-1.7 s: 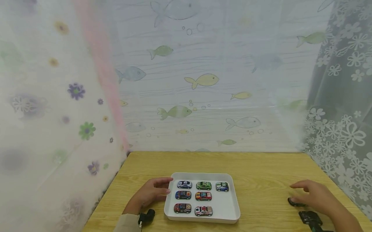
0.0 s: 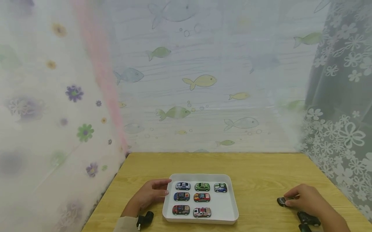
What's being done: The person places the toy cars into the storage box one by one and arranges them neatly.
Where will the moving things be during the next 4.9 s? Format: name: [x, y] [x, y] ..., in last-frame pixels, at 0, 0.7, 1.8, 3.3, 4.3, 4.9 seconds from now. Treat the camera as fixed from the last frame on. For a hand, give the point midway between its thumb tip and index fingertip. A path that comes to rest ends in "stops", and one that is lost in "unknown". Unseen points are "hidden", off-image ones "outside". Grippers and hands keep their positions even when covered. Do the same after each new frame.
dark green toy car: [285, 202] [275, 201] [266, 200] [238, 185] [220, 188] [220, 197]
right hand: [281, 200] [272, 200] [265, 200] [237, 186] [219, 190] [218, 197]

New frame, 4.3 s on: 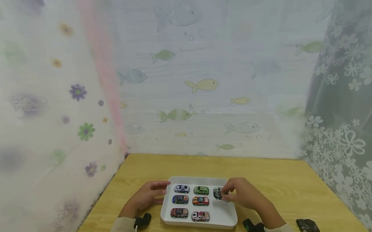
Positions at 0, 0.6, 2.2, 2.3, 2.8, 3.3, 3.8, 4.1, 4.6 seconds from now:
dark green toy car: [220, 194] [221, 203] stops
black toy off-road car: [307, 226] [307, 226] [307, 226] [307, 226] [307, 226] [307, 226] [307, 226] [298, 224] [277, 219]
right hand: [219, 196] [219, 204] [264, 205] [270, 206] [291, 206] [297, 215] [303, 221] [293, 220] [274, 215]

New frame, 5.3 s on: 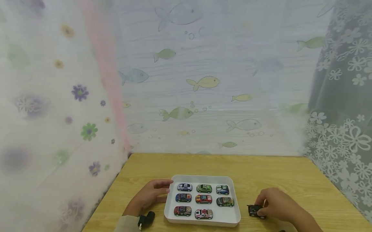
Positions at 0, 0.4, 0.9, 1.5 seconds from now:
black toy off-road car: [257, 211] [247, 203] [240, 198] hidden
right hand: [254, 211] [245, 204] [238, 198] unknown

